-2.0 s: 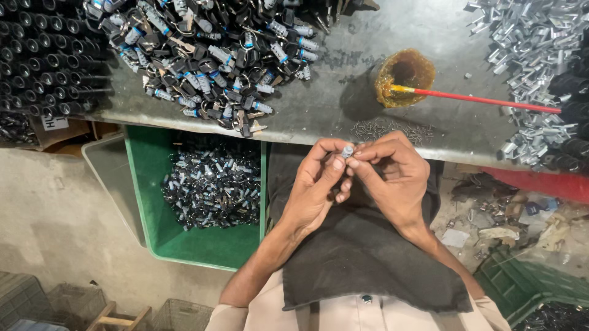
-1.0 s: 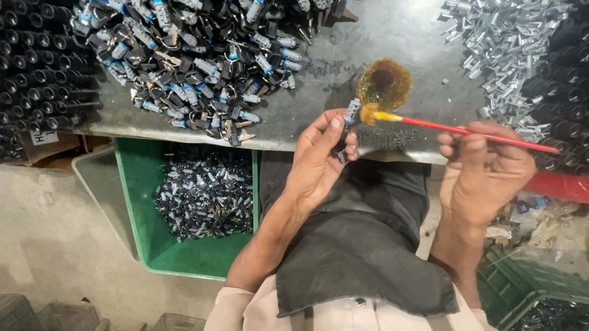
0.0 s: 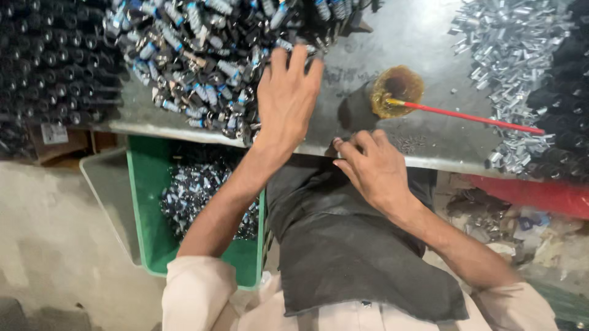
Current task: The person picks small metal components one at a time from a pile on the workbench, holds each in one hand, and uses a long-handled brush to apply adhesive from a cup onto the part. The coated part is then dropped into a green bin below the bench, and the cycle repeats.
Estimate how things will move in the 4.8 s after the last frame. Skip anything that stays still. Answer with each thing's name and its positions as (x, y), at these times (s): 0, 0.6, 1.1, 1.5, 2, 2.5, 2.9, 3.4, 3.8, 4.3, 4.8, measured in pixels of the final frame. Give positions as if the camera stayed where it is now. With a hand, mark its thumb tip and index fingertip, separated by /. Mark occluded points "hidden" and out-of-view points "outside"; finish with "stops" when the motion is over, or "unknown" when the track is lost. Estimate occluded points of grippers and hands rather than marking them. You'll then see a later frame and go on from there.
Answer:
red long-handled brush: (465, 117) (465, 117) (465, 117) (465, 117) (465, 117) (478, 134) (470, 104) stops
lock cylinder with keys: hidden hidden (301, 131) (352, 160) (362, 146) (368, 125) (273, 195) hidden hidden hidden hidden
lock cylinder with keys: hidden hidden hidden hidden hidden hidden hidden hidden (293, 137) (328, 168) (332, 154)
left hand: (305, 82)/(310, 66) (303, 79)/(307, 71) (298, 123)/(308, 122) (344, 167)/(347, 159) (347, 155)/(353, 145) (350, 131)/(362, 129) (265, 203)/(277, 194) (313, 91)/(313, 83) (288, 128)/(306, 133) (343, 172)/(342, 173) (342, 158)/(342, 161)
right hand: (337, 166)/(337, 144) (352, 171)/(356, 166) (362, 168)/(367, 161) (359, 170)/(366, 164) (444, 128)/(468, 111) (477, 134)/(481, 131) (393, 160)/(391, 143) (341, 148)/(351, 127) (337, 166)/(339, 158) (354, 177)/(358, 169) (353, 164)/(357, 156)

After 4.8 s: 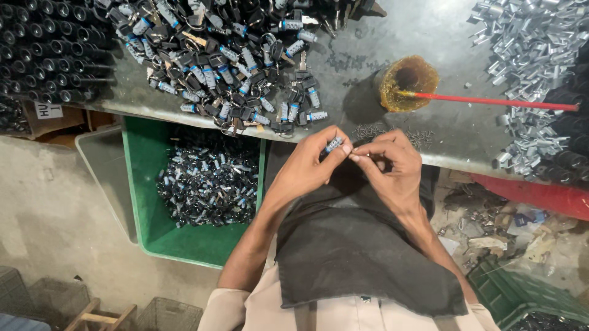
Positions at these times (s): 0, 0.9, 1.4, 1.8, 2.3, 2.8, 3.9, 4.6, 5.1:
red long-handled brush: (490, 101) (490, 101) (490, 101) (490, 101) (493, 124) (476, 117) (489, 57) stops
lock cylinder with keys: (334, 144) (328, 136) (345, 153) (350, 158) (368, 108) (338, 158) hidden hidden hidden
lock cylinder with keys: (317, 116) (317, 116) (317, 116) (317, 116) (317, 116) (317, 116) (310, 117) (345, 148) (353, 156)
left hand: (344, 149)/(344, 153) (330, 144)/(339, 125) (339, 160)/(344, 149) (338, 165)/(350, 152) (355, 114)/(366, 110) (334, 165)/(350, 151) (315, 125)/(308, 114) (340, 156)/(347, 144) (345, 158)/(359, 149)
right hand: (356, 156)/(360, 148) (372, 152)/(381, 149) (354, 160)/(362, 156) (373, 161)/(390, 130) (501, 119)/(497, 120) (466, 127)/(466, 117) (370, 154)/(373, 155) (354, 158)/(363, 150) (361, 163)/(380, 149)

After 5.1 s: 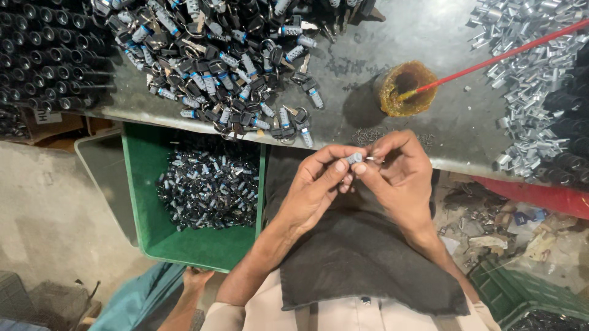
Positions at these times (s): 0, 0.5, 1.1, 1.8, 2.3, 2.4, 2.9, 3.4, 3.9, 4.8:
red long-handled brush: (492, 60) (492, 60) (508, 101) (480, 111) stops
lock cylinder with keys: (353, 159) (374, 114) (368, 111) (298, 211) hidden hidden hidden hidden hidden hidden
lock cylinder with keys: (316, 97) (316, 97) (316, 97) (316, 97) (315, 84) (314, 81) (330, 162) (345, 135) (342, 128) (351, 155)
left hand: (345, 161)/(359, 152) (359, 119)/(371, 116) (354, 119)/(365, 115) (300, 206)/(311, 200) (318, 88)/(323, 75) (314, 87)/(314, 74) (349, 168)/(352, 167) (354, 134)/(342, 139) (347, 129)/(337, 128) (347, 163)/(359, 147)
right hand: (361, 166)/(380, 151) (474, 93)/(489, 83) (501, 95)/(496, 91) (414, 146)/(415, 126) (357, 134)/(365, 111) (336, 155)/(344, 122) (358, 175)/(366, 169) (362, 148)/(366, 141) (364, 144)/(370, 141) (364, 162)/(370, 159)

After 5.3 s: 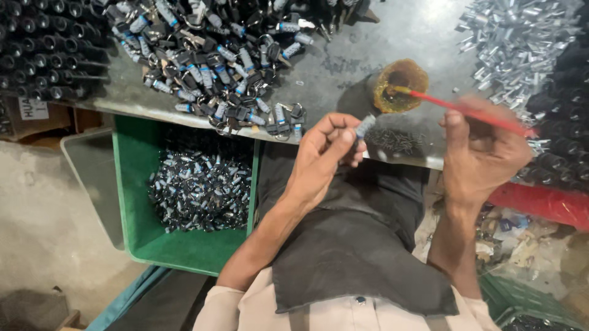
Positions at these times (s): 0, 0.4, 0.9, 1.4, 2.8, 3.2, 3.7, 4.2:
red long-handled brush: (465, 110) (471, 128) (465, 128) (465, 128) (465, 128) (465, 128) (484, 133) (462, 126)
lock cylinder with keys: (364, 127) (367, 113) (246, 206) hidden hidden hidden hidden hidden
lock cylinder with keys: (298, 131) (298, 131) (298, 131) (316, 123) (341, 158) (356, 127) (372, 112) (296, 201)
left hand: (349, 133)/(357, 126) (348, 117)/(360, 115) (249, 196)/(245, 191) (305, 123)/(313, 113) (335, 167)/(344, 155) (347, 140)/(353, 131) (354, 122)/(365, 121) (300, 202)/(299, 188)
right hand: (448, 115)/(470, 106) (484, 130)/(481, 129) (364, 168)/(362, 145) (337, 147)/(343, 124) (353, 168)/(358, 162) (456, 120)/(480, 114) (486, 134)/(486, 132) (402, 149)/(401, 132)

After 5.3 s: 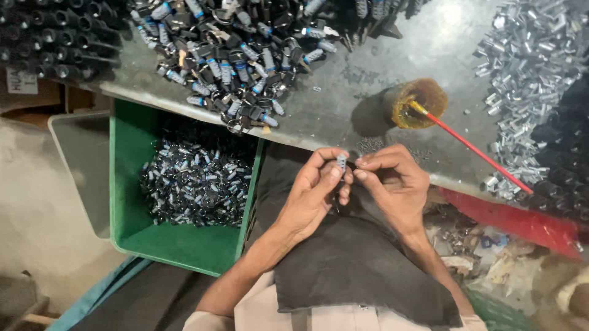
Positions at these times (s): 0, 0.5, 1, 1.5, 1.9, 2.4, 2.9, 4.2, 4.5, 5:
red long-handled brush: (471, 147) (471, 147) (475, 144) (501, 158) (496, 115) stops
lock cylinder with keys: (341, 165) (358, 167) (380, 123) (387, 124) hidden hidden hidden hidden hidden hidden
lock cylinder with keys: hidden hidden hidden hidden hidden hidden (298, 109) (329, 138) (347, 156) (338, 166)
left hand: (337, 171)/(344, 159) (348, 174)/(359, 165) (365, 129)/(374, 126) (369, 132)/(381, 131) (233, 183)/(233, 175) (300, 124)/(310, 108) (285, 100)/(308, 106) (320, 127)/(331, 112) (344, 179)/(347, 167) (335, 187)/(329, 183)
right hand: (361, 170)/(366, 164) (362, 177)/(371, 170) (467, 145)/(474, 142) (499, 156)/(497, 150) (340, 157)/(344, 121) (324, 153)/(338, 116) (352, 166)/(353, 157) (367, 160)/(373, 157) (368, 163)/(373, 157) (350, 170)/(353, 164)

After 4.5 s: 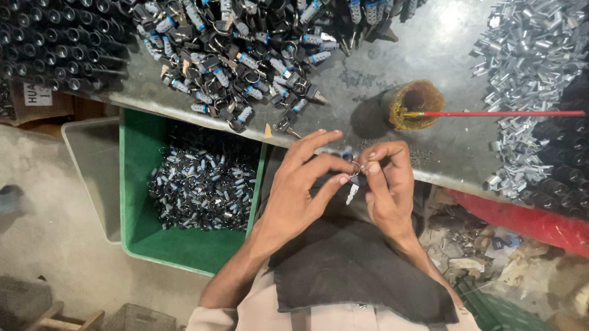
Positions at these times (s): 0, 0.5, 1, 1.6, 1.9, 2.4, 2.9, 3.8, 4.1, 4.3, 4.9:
lock cylinder with keys: (348, 158) (340, 168) (345, 183) (347, 153) (354, 187) (357, 180) (353, 156) (316, 109) stops
lock cylinder with keys: hidden hidden hidden hidden hidden hidden hidden (324, 183) (346, 168) (351, 171) (376, 141)
left hand: (345, 181)/(347, 169) (336, 188)/(331, 185) (338, 186)/(334, 184) (336, 174)/(340, 179) (352, 186)/(351, 177) (351, 177)/(348, 174) (347, 144)/(344, 145) (336, 171)/(348, 178) (341, 175)/(349, 161) (346, 181)/(353, 171) (363, 145)/(372, 143)
right hand: (369, 164)/(374, 159) (352, 172)/(354, 165) (350, 178)/(355, 169) (340, 188)/(343, 186) (360, 186)/(369, 183) (365, 188)/(369, 185) (360, 178)/(366, 175) (363, 182)/(367, 176) (357, 182)/(367, 177) (357, 181)/(366, 175) (475, 122)/(489, 111)

